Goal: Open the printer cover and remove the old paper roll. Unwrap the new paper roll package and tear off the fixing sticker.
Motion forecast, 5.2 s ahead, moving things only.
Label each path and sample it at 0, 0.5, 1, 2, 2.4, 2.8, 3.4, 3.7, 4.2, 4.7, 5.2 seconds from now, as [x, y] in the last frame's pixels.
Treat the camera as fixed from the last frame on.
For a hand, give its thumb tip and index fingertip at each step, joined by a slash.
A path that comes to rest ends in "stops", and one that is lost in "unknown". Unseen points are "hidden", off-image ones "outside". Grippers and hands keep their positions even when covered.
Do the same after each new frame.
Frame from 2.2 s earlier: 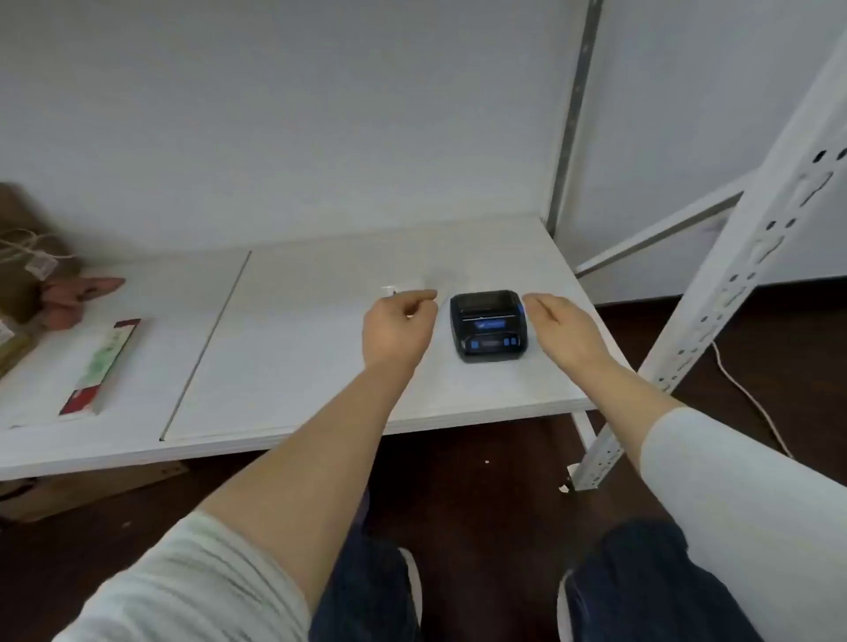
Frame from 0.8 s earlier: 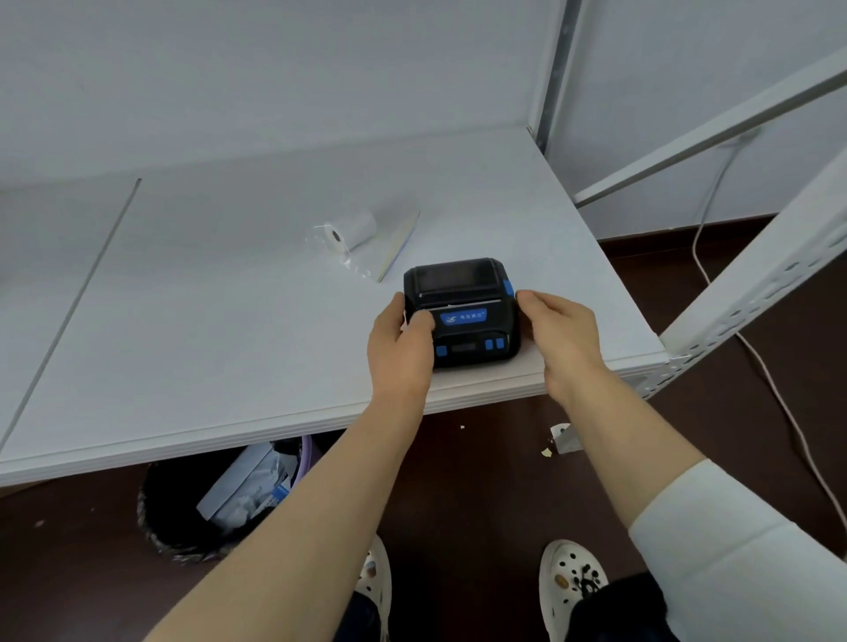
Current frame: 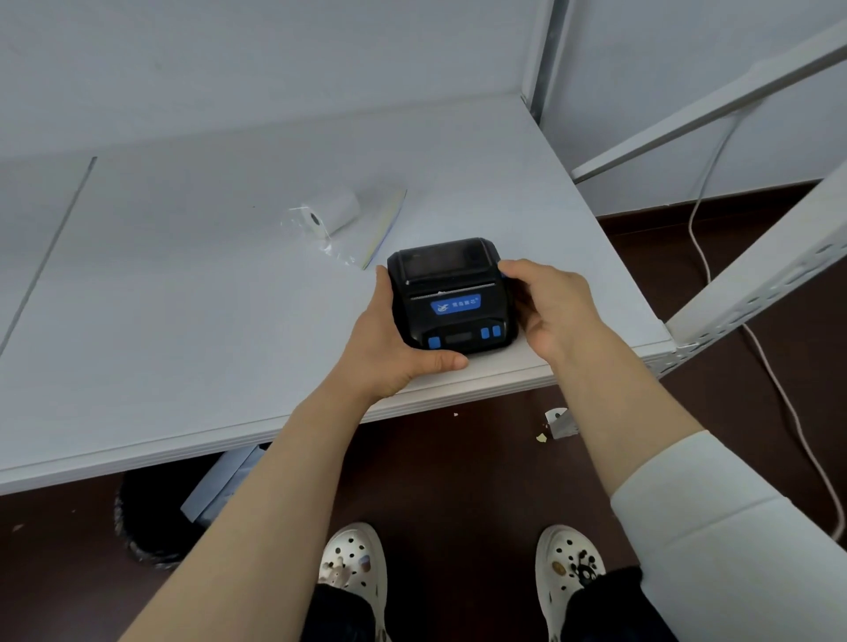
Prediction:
nearly used-up paper roll: hidden hidden [432, 270] [428, 265] [394, 222] [247, 275] [127, 297] stops
full white paper roll: [330, 212] [330, 212] [330, 212] [330, 212] [330, 212] [323, 215] [313, 219] [302, 216] [283, 210] [290, 207] [328, 265]
clear plastic zip bag: [349, 226] [349, 226] [349, 226] [349, 226] [349, 226] [339, 233] [327, 239] [332, 236] [310, 232] [288, 192] [362, 238]
left hand: [463, 362]/[425, 279] [464, 364]/[423, 282] [464, 364]/[422, 274] [411, 266]/[376, 220] [404, 240]/[382, 206] [252, 287]/[242, 275] [208, 227]/[157, 201] [221, 215]/[191, 188] [217, 225]/[211, 225] [288, 206]/[311, 210] [335, 231]/[346, 251]
right hand: [497, 268]/[500, 269] [496, 272]/[500, 268] [495, 272]/[498, 263] [457, 239]/[452, 223] [451, 175]/[439, 165] [343, 249]/[328, 217] [323, 218]/[324, 188] [312, 217]/[315, 206] [271, 204]/[291, 151] [272, 259]/[290, 126] [397, 234]/[377, 238]

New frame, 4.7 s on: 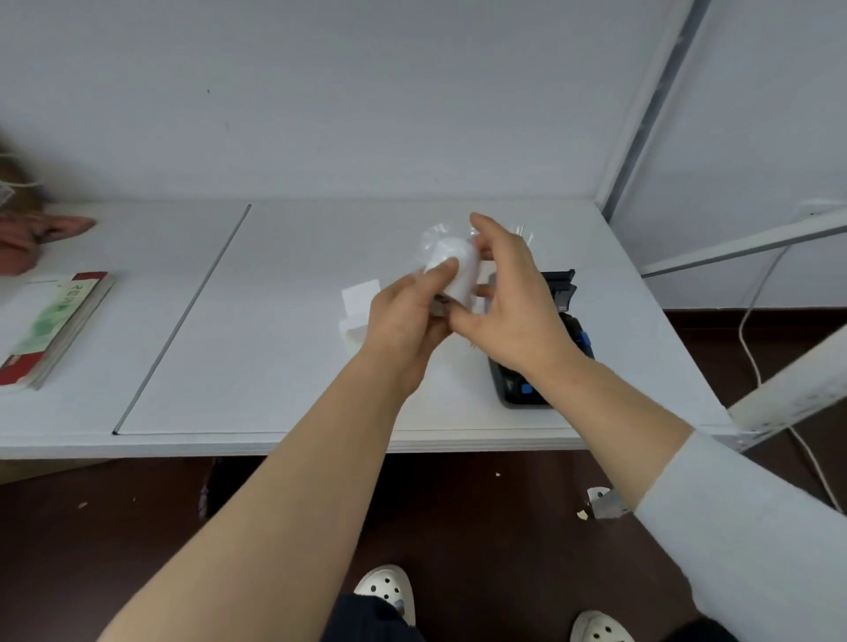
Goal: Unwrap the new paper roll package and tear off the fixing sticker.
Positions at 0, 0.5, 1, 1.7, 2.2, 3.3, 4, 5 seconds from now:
full white paper roll: [453, 269] [464, 314] [430, 355] [431, 365] [432, 363] [424, 349] [384, 354] [401, 368]
clear plastic zip bag: [459, 259] [501, 298] [438, 333] [435, 344] [435, 334] [439, 326] [403, 350] [398, 359]
left hand: [457, 269]/[465, 273] [482, 291]/[479, 305] [413, 351]/[423, 363] [443, 300]/[442, 314] [413, 315]/[419, 317] [434, 368]/[416, 340] [373, 304]/[394, 361] [392, 356]/[374, 357]
right hand: [438, 303]/[468, 217] [522, 299]/[507, 300] [456, 311]/[451, 313] [429, 332]/[441, 326] [459, 303]/[464, 313] [487, 301]/[470, 271] [426, 338]/[427, 343] [461, 376]/[440, 342]

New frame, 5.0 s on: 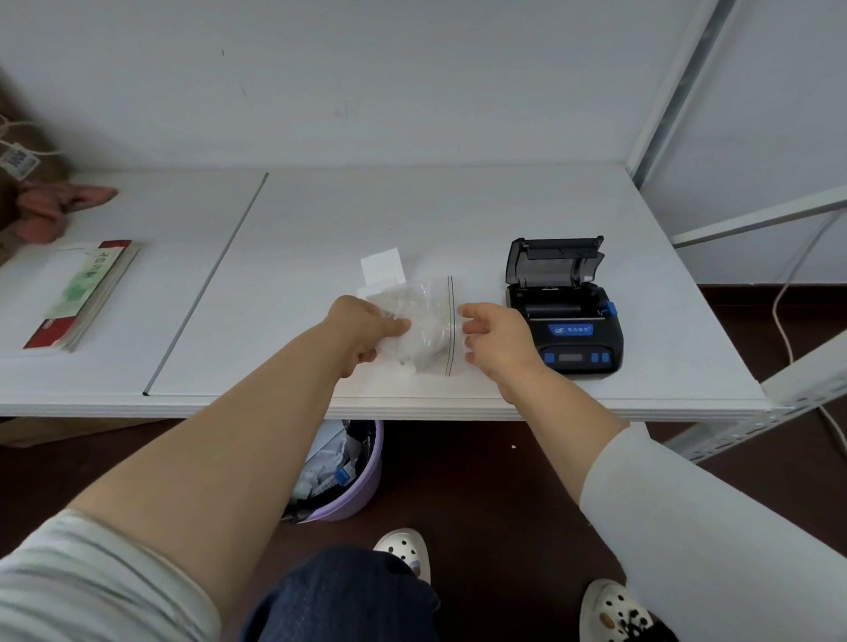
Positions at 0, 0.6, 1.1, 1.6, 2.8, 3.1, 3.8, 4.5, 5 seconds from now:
full white paper roll: [421, 336] [442, 332] [440, 334] [461, 289] [450, 311] stops
clear plastic zip bag: [418, 326] [416, 320] [407, 318] [388, 286] [369, 353] stops
left hand: [412, 324]/[393, 325] [397, 343]/[393, 308] [392, 331]/[390, 320] [370, 312]/[363, 297] [451, 284]/[445, 297] [454, 286]/[446, 299] [447, 279]/[441, 300] [452, 287]/[454, 298] [448, 280]/[444, 304]
right hand: [481, 346]/[460, 311] [477, 348]/[456, 300] [452, 354]/[441, 311] [454, 308]/[485, 294] [484, 280]/[480, 269] [464, 303]/[461, 285] [462, 295]/[463, 294] [459, 291]/[462, 248] [460, 291]/[458, 286]

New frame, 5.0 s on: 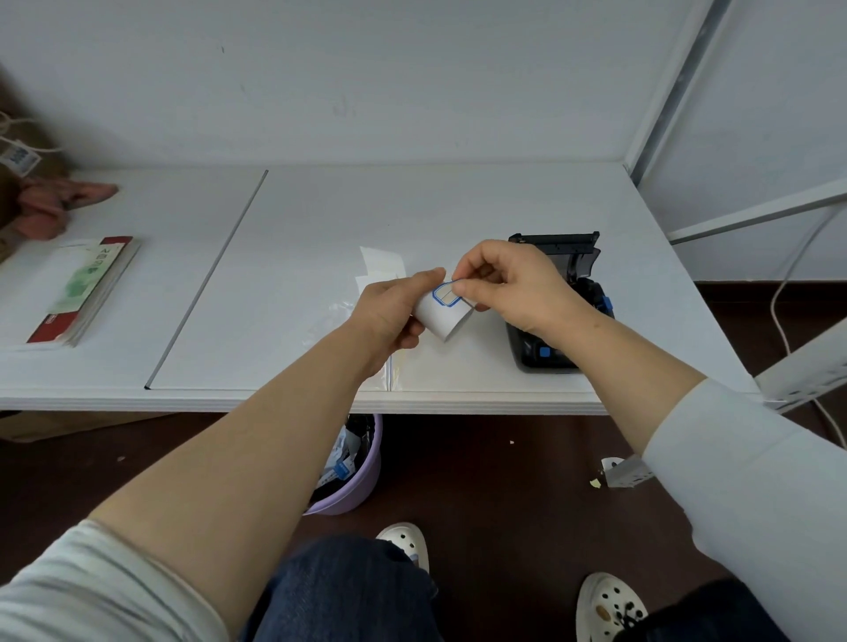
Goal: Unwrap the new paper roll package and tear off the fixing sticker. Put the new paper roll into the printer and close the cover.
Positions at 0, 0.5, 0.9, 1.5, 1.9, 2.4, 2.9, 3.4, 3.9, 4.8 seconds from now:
full white paper roll: [443, 310] [408, 294] [345, 298] [353, 306] [381, 288] [498, 327] [556, 305] [559, 306] [562, 316] [543, 307]
blue-bordered white sticker: [447, 294] [457, 277] [385, 332] [389, 356] [398, 342] stops
left hand: [445, 275]/[441, 298] [397, 258]/[393, 289] [324, 268]/[337, 291] [335, 273]/[346, 296] [364, 250]/[372, 276] [517, 265]/[518, 317] [541, 304]/[561, 301] [523, 276]/[542, 293] [559, 308]/[562, 307] [533, 292]/[540, 294]
right hand: [456, 285]/[455, 280] [464, 277]/[468, 271] [385, 332]/[392, 323] [393, 349]/[391, 343] [435, 300]/[421, 289] [500, 352]/[486, 260] [545, 309]/[557, 270] [546, 323]/[587, 243] [526, 343]/[579, 256] [597, 293]/[594, 270]

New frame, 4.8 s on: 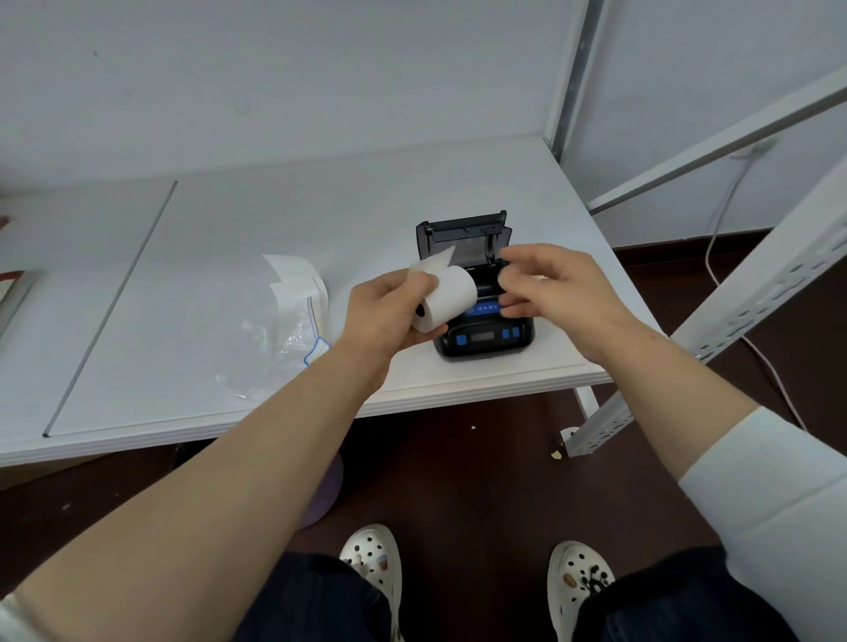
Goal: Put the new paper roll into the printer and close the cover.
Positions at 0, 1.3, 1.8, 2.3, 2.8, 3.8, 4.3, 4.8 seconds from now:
full white paper roll: [446, 295] [470, 274] [472, 282] [477, 283] [479, 283] hidden hidden hidden
left hand: [435, 281]/[440, 282] [458, 268]/[445, 262] [455, 279]/[454, 273] [454, 280]/[462, 289] [445, 279]/[455, 281] [442, 313]/[449, 307] [454, 287]/[456, 282] [462, 288]/[461, 281]
right hand: [499, 275]/[497, 250] [483, 260]/[494, 260] [486, 273]/[494, 271] [506, 278]/[482, 265] [522, 225]/[498, 207] [534, 272]/[496, 262] [509, 252]/[497, 247] [506, 261]/[499, 255]

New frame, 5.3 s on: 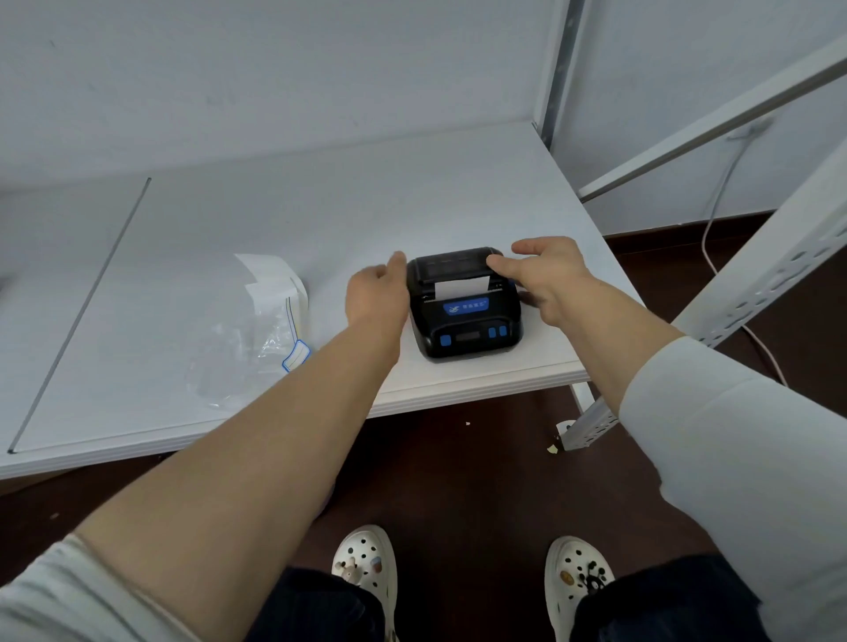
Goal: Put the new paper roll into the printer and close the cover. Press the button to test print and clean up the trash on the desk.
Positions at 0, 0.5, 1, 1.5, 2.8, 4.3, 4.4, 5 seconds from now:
left hand: [395, 256]/[402, 289] [422, 277]/[425, 293] [420, 282]/[418, 289] [417, 308]/[435, 297] [445, 321]/[432, 292] stops
right hand: [486, 261]/[509, 248] [493, 265]/[502, 268] [495, 273]/[504, 267] [518, 287]/[493, 285] [510, 272]/[485, 274] stops

